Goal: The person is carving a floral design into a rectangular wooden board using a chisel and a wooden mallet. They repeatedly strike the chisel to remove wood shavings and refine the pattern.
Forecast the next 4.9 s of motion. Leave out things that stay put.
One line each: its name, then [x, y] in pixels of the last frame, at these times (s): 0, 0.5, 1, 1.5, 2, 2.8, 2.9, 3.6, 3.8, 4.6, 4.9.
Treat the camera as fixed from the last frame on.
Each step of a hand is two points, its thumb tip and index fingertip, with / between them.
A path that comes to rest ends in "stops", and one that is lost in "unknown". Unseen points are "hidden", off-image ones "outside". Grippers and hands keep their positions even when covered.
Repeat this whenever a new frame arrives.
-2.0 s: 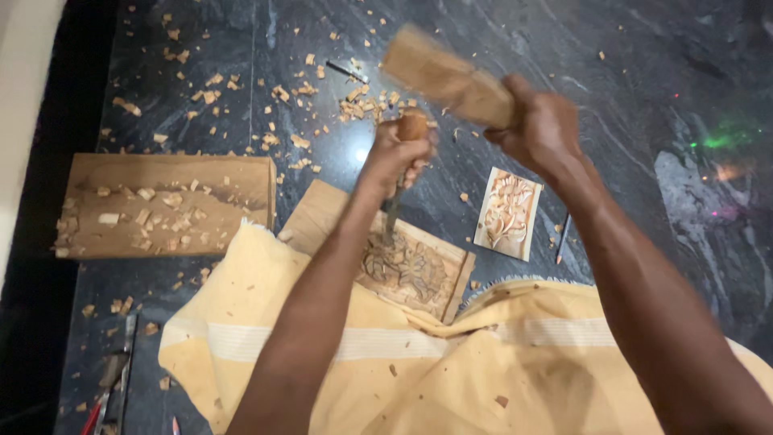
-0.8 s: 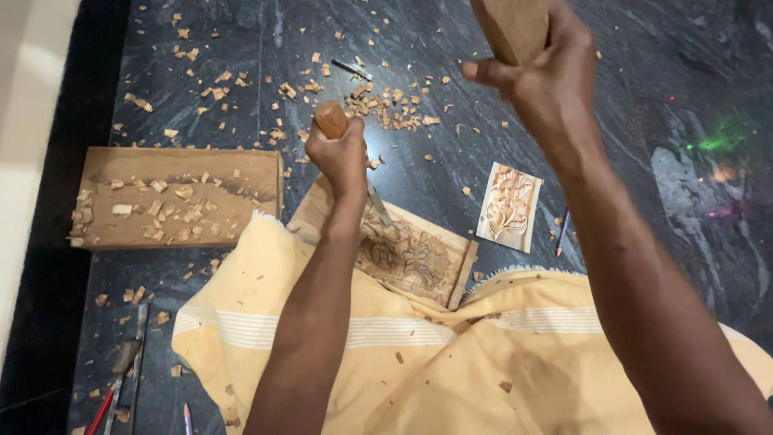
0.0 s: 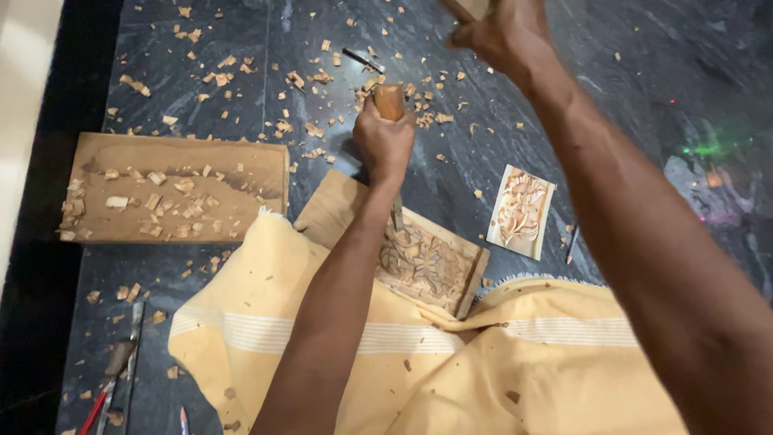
wooden-handled chisel: [393, 157] [397, 165] [400, 169] [375, 171] [380, 177] [384, 191] [385, 192] [404, 205] [364, 173] [245, 159] [252, 153]
wooden block mallet: [469, 8] [422, 21] [536, 17] [592, 34] [529, 31] [442, 26] [376, 83] [426, 66] [571, 128] [472, 165] [468, 164]
floral carved wooden board: [394, 245] [394, 245] [394, 245] [394, 245] [394, 245] [394, 245] [394, 245] [394, 245] [394, 245] [380, 197] [383, 195]
left hand: [405, 107]/[392, 96] [406, 119]/[391, 106] [416, 128]/[411, 124] [388, 121]/[381, 127] [393, 137]/[388, 138] [389, 150]/[383, 151] [389, 149]/[384, 152] [378, 145]/[375, 163] [325, 111]/[332, 133] [213, 109]/[209, 117] [199, 107]/[202, 117]
right hand: [450, 44]/[479, 7] [463, 67]/[456, 12] [493, 44]/[521, 6] [538, 57]/[580, 10] [554, 13]/[552, 30] [434, 75]/[437, 37] [434, 79]/[429, 57] [483, 114]/[493, 71] [535, 203]/[561, 176] [460, 209]/[480, 197] [457, 209]/[478, 196]

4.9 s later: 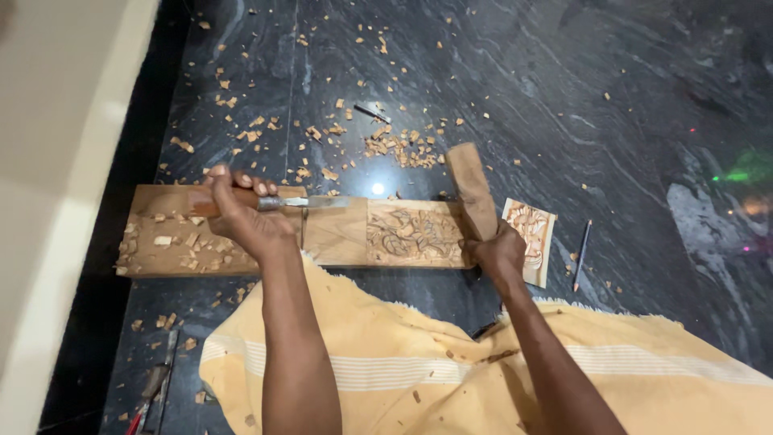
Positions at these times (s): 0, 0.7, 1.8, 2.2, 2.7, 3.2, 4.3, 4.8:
wooden-handled chisel: [268, 202] [301, 163] [336, 160] [335, 151] [327, 162] [415, 144] [445, 166] [446, 168]
wooden block mallet: [473, 198] [535, 287] [515, 284] [512, 279] [511, 279] [511, 274] [526, 274] [651, 179]
left hand: [221, 165]/[224, 173] [270, 112]/[273, 125] [338, 114]/[324, 111] [344, 105]/[331, 100] [327, 116]/[315, 114] [453, 134]/[446, 96] [482, 151]/[470, 126] [479, 152]/[473, 134]
right hand: [465, 242]/[486, 228] [516, 326]/[520, 328] [502, 319]/[506, 323] [501, 316]/[506, 317] [501, 313]/[504, 318] [501, 309]/[504, 315] [518, 309]/[520, 313] [577, 224]/[590, 230]

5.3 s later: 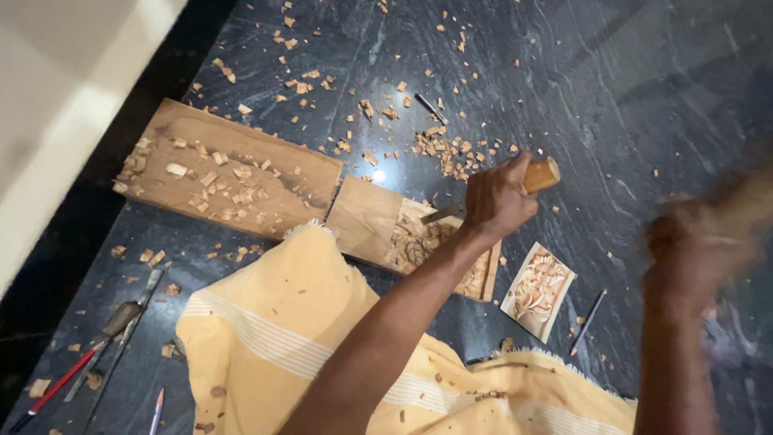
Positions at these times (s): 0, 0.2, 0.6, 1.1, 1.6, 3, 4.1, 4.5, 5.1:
wooden-handled chisel: [490, 195] [487, 194] [438, 119] [501, 239] [491, 229] [475, 236] [452, 199] [455, 212] [449, 207]
wooden block mallet: [731, 215] [691, 158] [692, 307] [599, 345] [591, 344] [740, 340] [646, 355] outside outside
left hand: [529, 192]/[530, 164] [521, 186]/[522, 158] [485, 106]/[466, 84] [543, 246]/[547, 198] [546, 238]/[524, 226] [520, 241]/[503, 231] [475, 195]/[478, 182] [481, 202]/[486, 189] [475, 196]/[476, 186]
right hand: [657, 214]/[675, 221] [598, 241]/[628, 223] [615, 340]/[639, 339] [546, 371]/[563, 379] [541, 372]/[555, 377] [626, 305]/[695, 307] [566, 369]/[592, 377] [695, 354]/[727, 370] [740, 379]/[754, 405]

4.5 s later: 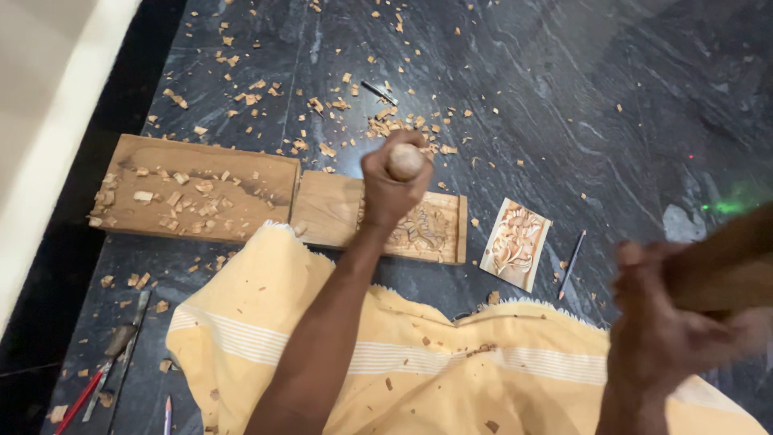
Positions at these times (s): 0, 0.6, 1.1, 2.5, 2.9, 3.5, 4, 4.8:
wooden-handled chisel: [402, 173] [396, 170] hidden [344, 134] [338, 137] [363, 138] [355, 154] [362, 161]
wooden block mallet: [719, 268] [744, 308] [475, 195] [511, 286] [519, 279] [511, 281] [595, 245] [350, 58]
left hand: [425, 158]/[425, 144] [418, 153]/[416, 144] [462, 190]/[457, 171] [341, 88]/[343, 90] [332, 89]/[332, 97] [384, 108]/[374, 103] [371, 117]/[365, 115] [371, 134]/[362, 124]
right hand: [631, 253]/[660, 260] [665, 264]/[680, 285] [515, 225]/[526, 205] [483, 329]/[496, 314] [489, 328]/[505, 311] [483, 325]/[496, 313] [527, 290]/[544, 291] [425, 84]/[432, 64]

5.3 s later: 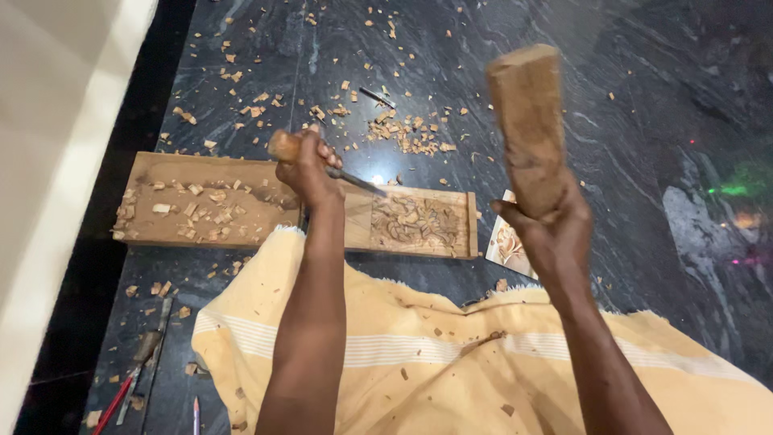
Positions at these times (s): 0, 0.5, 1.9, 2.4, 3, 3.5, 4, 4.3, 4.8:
wooden-handled chisel: [327, 169] [356, 175] [364, 176] [364, 189] [297, 171] [302, 174] [372, 147] [382, 164] [389, 171]
wooden block mallet: [531, 135] [646, 126] [532, 46] [354, 149] [469, 185] [510, 223] [522, 278] stops
left hand: [318, 132]/[315, 133] [355, 138]/[353, 144] [378, 156]/[375, 151] [359, 155]/[352, 155] [243, 136]/[262, 152] [286, 141]/[274, 142] [389, 101]/[380, 108] [397, 137]/[399, 131] [415, 145]/[409, 148]
right hand: [497, 203]/[536, 169] [553, 199]/[600, 173] [453, 70]/[489, 52] [427, 137]/[422, 118] [457, 229]/[481, 217] [480, 264]/[494, 260] [491, 314]/[500, 313] stops

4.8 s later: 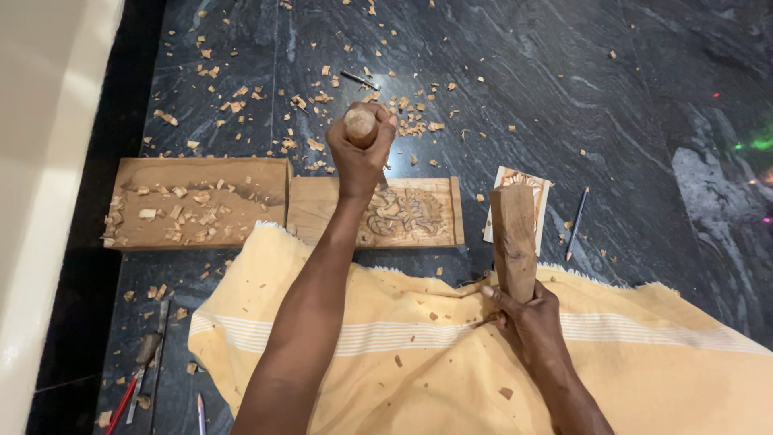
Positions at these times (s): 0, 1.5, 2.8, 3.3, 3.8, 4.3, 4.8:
wooden-handled chisel: [368, 147] [351, 153] [360, 162] [379, 156] [389, 158] [391, 158] [450, 142]
wooden block mallet: [515, 247] [535, 230] [482, 182] [543, 238] [586, 182] [458, 158] [613, 220]
left hand: [393, 117]/[386, 121] [373, 124]/[366, 121] [373, 140]/[367, 127] [397, 134]/[400, 126] [408, 143]/[415, 137] [413, 148]/[400, 122] [488, 130]/[483, 113]
right hand: [488, 291]/[497, 284] [512, 276]/[543, 259] [507, 226]/[526, 198] [518, 282]/[546, 268] [529, 235]/[572, 223] [493, 203]/[509, 173] [558, 262]/[576, 263]

